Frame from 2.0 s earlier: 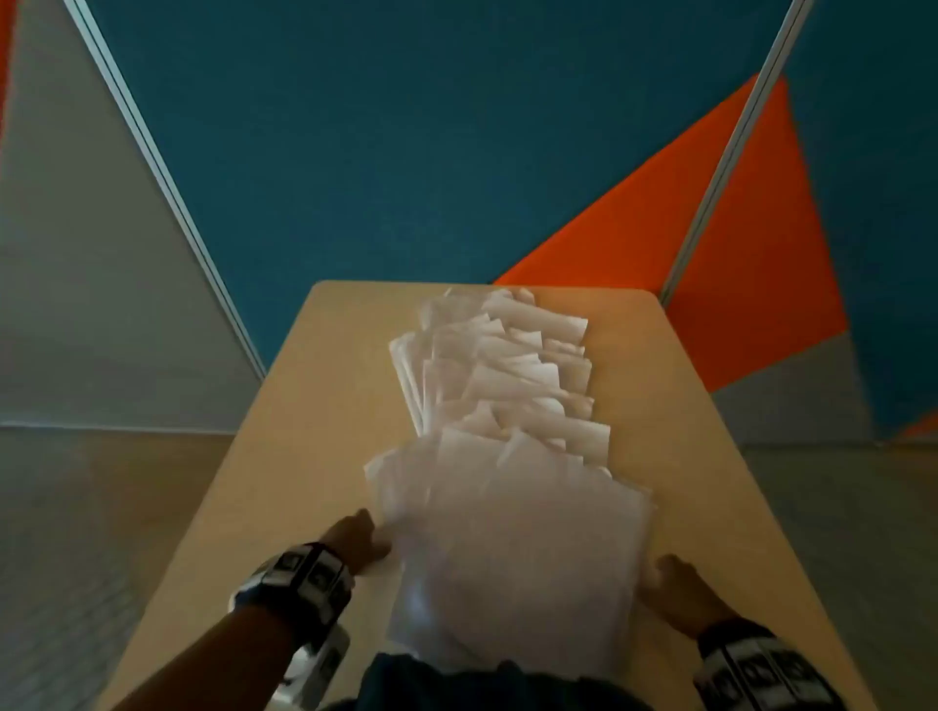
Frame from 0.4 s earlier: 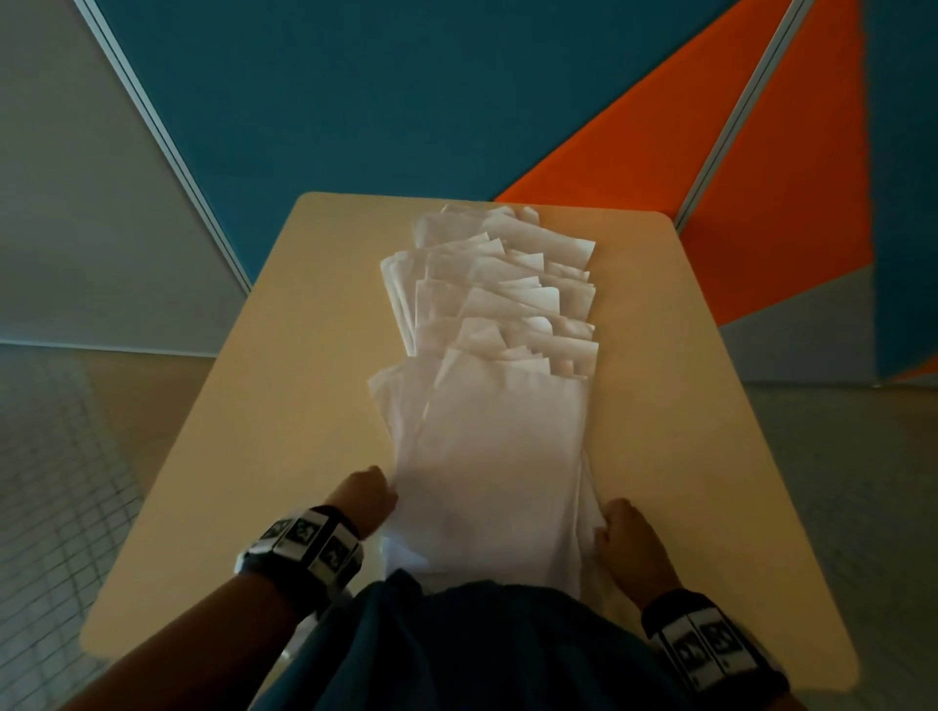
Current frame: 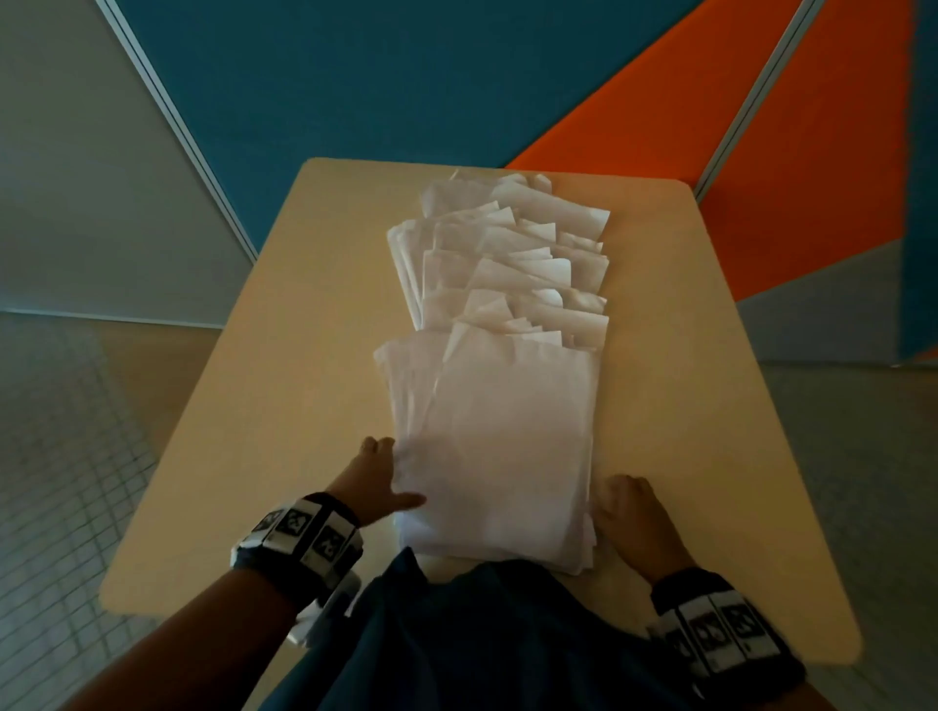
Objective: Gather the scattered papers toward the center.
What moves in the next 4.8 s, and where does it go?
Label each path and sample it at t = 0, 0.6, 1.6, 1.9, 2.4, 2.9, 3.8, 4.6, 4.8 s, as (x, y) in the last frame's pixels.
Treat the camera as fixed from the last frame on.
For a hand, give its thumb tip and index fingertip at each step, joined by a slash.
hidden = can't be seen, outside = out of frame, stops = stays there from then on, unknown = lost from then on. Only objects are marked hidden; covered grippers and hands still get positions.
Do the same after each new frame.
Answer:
stack of white papers: (495, 375) (497, 362) (496, 350) (495, 353) (494, 338) (492, 327) (498, 298) (497, 320) (496, 329)
left hand: (427, 492)/(395, 438) (441, 532)/(401, 437) (413, 344)/(389, 346) (427, 315)/(404, 330) (425, 300)/(397, 302) (431, 275)/(412, 273) (455, 244)/(433, 248) (446, 298)/(408, 294) (409, 320)/(394, 328)
right hand: (590, 503)/(604, 497) (544, 545)/(574, 477) (565, 363)/(596, 367) (558, 337)/(574, 345) (578, 305)/(594, 311) (555, 282)/(568, 281) (549, 246)/(559, 262) (538, 324)/(564, 312) (573, 345)/(590, 343)

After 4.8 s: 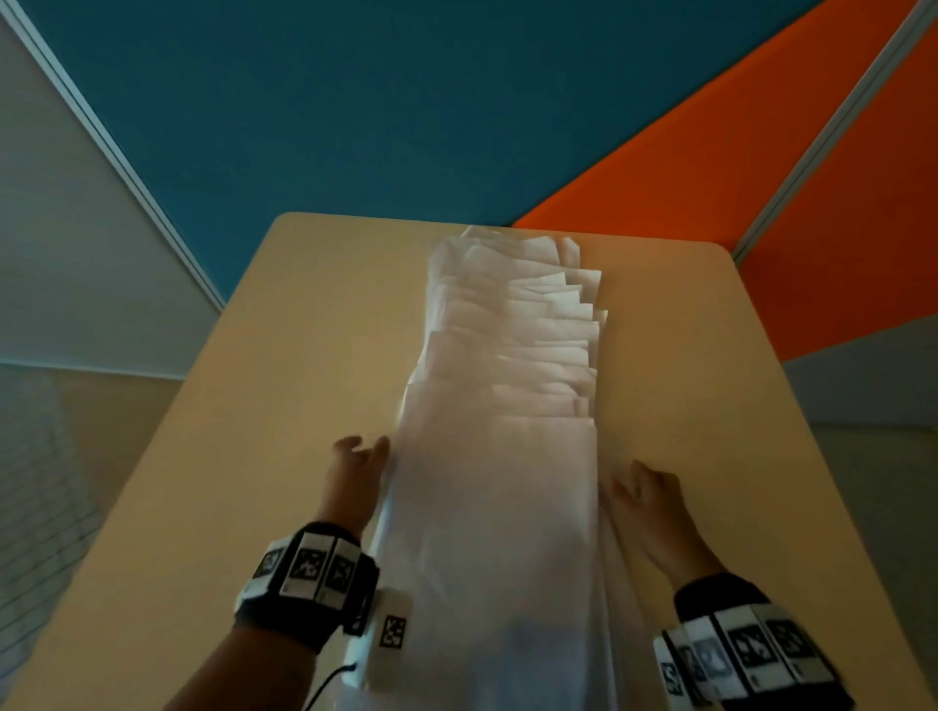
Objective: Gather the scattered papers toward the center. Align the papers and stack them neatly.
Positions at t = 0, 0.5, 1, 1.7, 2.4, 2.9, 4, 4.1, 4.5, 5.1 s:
stack of white papers: (501, 452) (501, 476) (500, 497) (506, 425) (506, 435) (503, 412) (512, 372) (512, 373) (496, 445) (481, 554)
left hand: (387, 441)/(370, 445) (382, 509)/(355, 490) outside/(367, 578) (442, 603)/(393, 480) (431, 632)/(434, 496) (440, 594)/(435, 466) (449, 353)/(420, 344) (450, 354)/(425, 348) (428, 439)/(417, 433) (383, 669)/(394, 514)
right hand: (604, 480)/(623, 468) (616, 569)/(634, 583) outside/(608, 612) (571, 599)/(590, 498) (556, 661)/(527, 549) (540, 601)/(519, 516) (566, 368)/(589, 369) (562, 373)/(582, 373) (556, 456)/(548, 444) (601, 521)/(614, 546)

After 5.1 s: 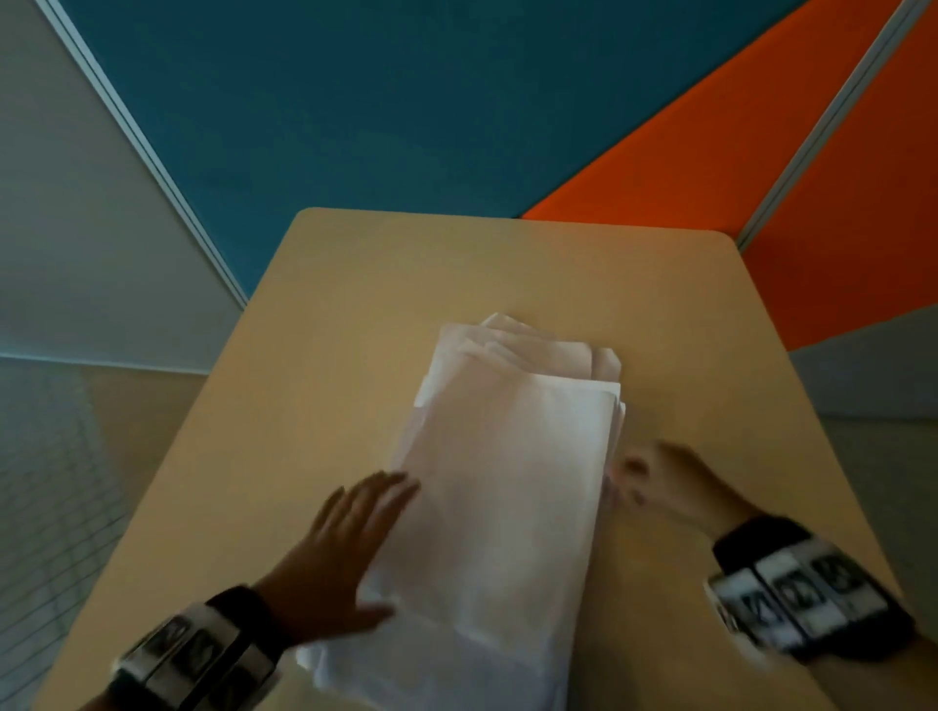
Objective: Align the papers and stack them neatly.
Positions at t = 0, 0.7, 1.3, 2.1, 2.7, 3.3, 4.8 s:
stack of white papers: (495, 510) (483, 508) (492, 510) (493, 514) (518, 534) (509, 548) (507, 533)
left hand: (406, 608)/(415, 472) (400, 673)/(430, 541) (407, 665)/(449, 527) (405, 485)/(366, 424) (436, 567)/(403, 535) outside/(372, 556) (452, 457)/(425, 444)
right hand: (607, 483)/(620, 505) (537, 403)/(568, 407) (561, 397)/(576, 401) (606, 502)/(628, 515) (593, 580)/(612, 558) (583, 705)/(632, 611) (572, 483)/(614, 474)

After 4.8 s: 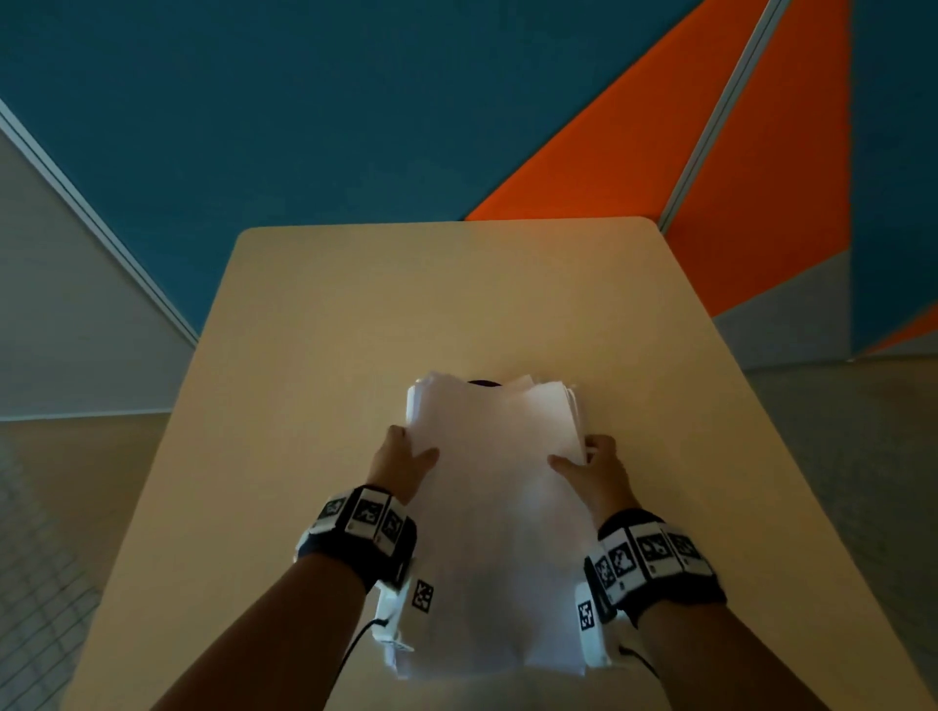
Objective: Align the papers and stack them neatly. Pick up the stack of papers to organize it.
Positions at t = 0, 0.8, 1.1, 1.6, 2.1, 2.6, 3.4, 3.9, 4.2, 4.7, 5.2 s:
stack of white papers: (495, 513) (509, 379) (514, 401) (528, 458) (543, 485) (542, 493) (552, 485) (551, 459) (537, 502) (540, 508) (537, 497)
left hand: (435, 452)/(407, 444) (393, 357)/(362, 296) (429, 368)/(420, 339) (428, 395)/(397, 347) (450, 408)/(348, 324) (467, 426)/(436, 353) (495, 430)/(471, 375) (491, 412)/(456, 351) (468, 478)/(445, 400) (454, 491)/(454, 419) (472, 517)/(450, 456)
right hand: (547, 458)/(581, 445) (613, 402)/(623, 337) (611, 399)/(633, 352) (629, 430)/(659, 394) (640, 450)/(729, 390) (653, 460)/(682, 381) (649, 440)/(639, 377) (652, 415)/(666, 383) (621, 473)/(634, 401) (620, 512)/(623, 434) (601, 525)/(605, 470)

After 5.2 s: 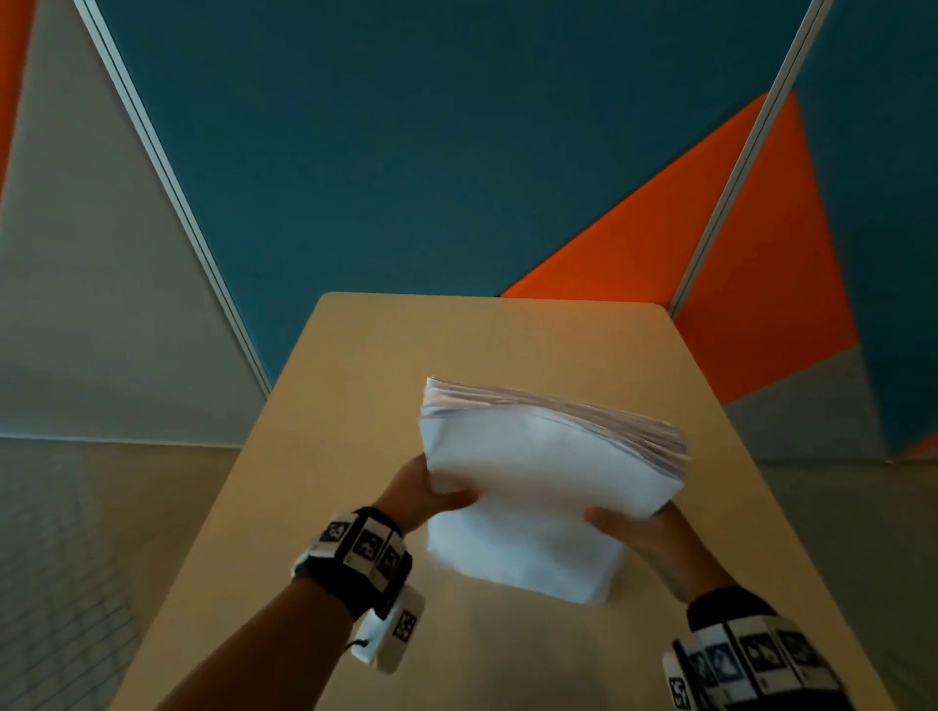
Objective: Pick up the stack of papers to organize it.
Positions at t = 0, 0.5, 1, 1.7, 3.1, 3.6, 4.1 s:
stack of white papers: (538, 488) (559, 400) (545, 428) (537, 470) (519, 446) (507, 472) (506, 474)
left hand: (487, 495)/(474, 457) (489, 415)/(470, 396) (486, 393)/(465, 358) (491, 426)/(485, 378) (453, 489)/(446, 490) (448, 504)/(428, 486) (443, 512)/(416, 496)
right hand: (586, 512)/(592, 471) (621, 445)/(621, 414) (623, 416)/(636, 379) (599, 445)/(610, 389) (587, 490)/(591, 482) (564, 507)/(585, 498) (559, 512)/(587, 491)

